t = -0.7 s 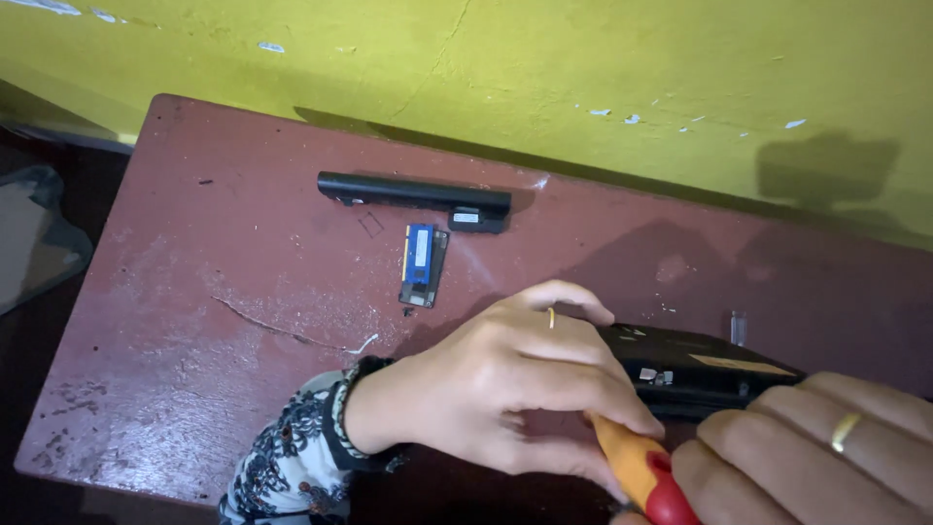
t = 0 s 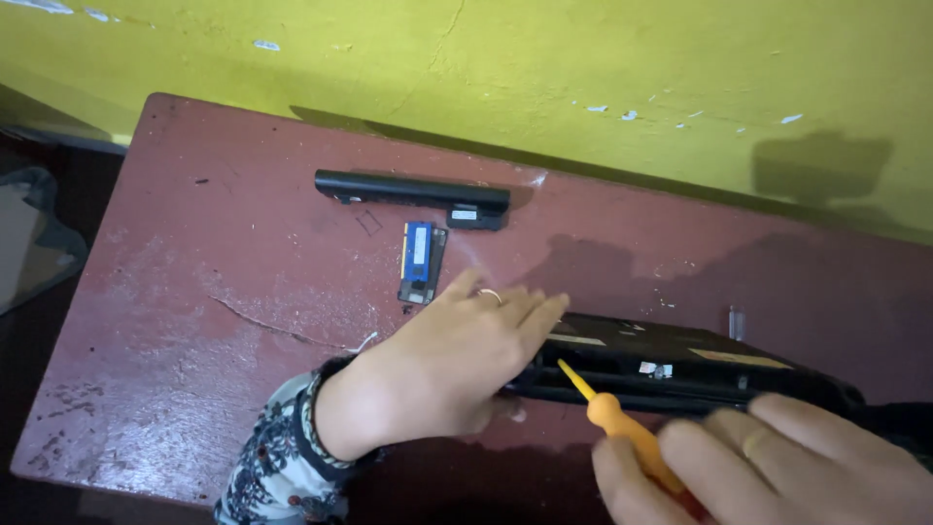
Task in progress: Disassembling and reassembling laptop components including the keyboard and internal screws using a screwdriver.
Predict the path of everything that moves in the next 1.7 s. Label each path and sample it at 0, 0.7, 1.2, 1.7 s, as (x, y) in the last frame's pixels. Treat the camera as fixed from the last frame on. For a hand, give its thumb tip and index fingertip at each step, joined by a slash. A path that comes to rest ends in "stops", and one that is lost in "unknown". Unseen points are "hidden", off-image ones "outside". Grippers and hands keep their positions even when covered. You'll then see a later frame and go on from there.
left hand: (511, 414)/(559, 311) (489, 386)/(522, 357) (490, 379)/(523, 354) (483, 376)/(519, 354)
right hand: (626, 407)/(626, 440) (573, 468)/(586, 410) (624, 475)/(618, 403) (621, 458)/(605, 456)

